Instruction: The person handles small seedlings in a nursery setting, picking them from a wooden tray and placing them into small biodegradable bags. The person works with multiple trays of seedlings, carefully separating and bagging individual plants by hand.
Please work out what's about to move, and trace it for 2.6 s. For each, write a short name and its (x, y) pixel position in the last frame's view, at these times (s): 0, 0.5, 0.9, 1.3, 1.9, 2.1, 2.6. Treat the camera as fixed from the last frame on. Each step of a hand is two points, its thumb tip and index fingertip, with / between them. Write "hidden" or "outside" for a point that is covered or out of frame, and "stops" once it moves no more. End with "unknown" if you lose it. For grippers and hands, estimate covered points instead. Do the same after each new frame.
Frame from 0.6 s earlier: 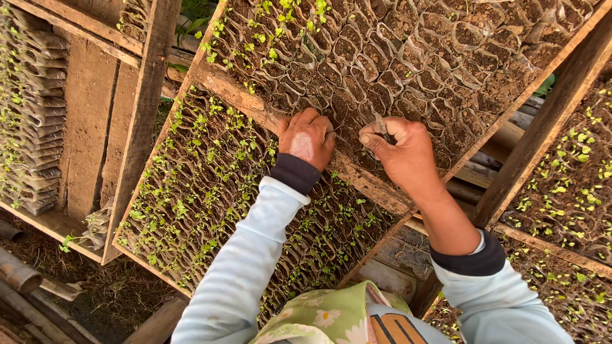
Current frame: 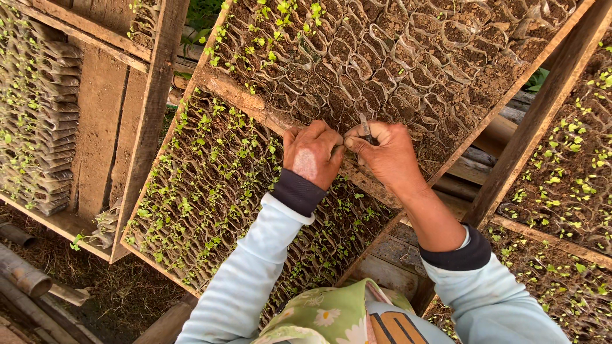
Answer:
small gray planting stick: (365, 128) (368, 122) (349, 91) (318, 12) (325, 14) (347, 8) (334, 25)
left hand: (341, 146)/(341, 147) (339, 141)/(338, 133) (297, 106)/(300, 106) (274, 61)/(280, 62) (281, 52)/(289, 52) (287, 45)/(294, 50) (289, 47)/(296, 52)
right hand: (346, 137)/(346, 135) (344, 129)/(344, 129) (342, 91)/(338, 98) (298, 17)/(306, 26) (304, 21)/(311, 27) (321, 10)/(326, 16) (313, 27)/(316, 29)

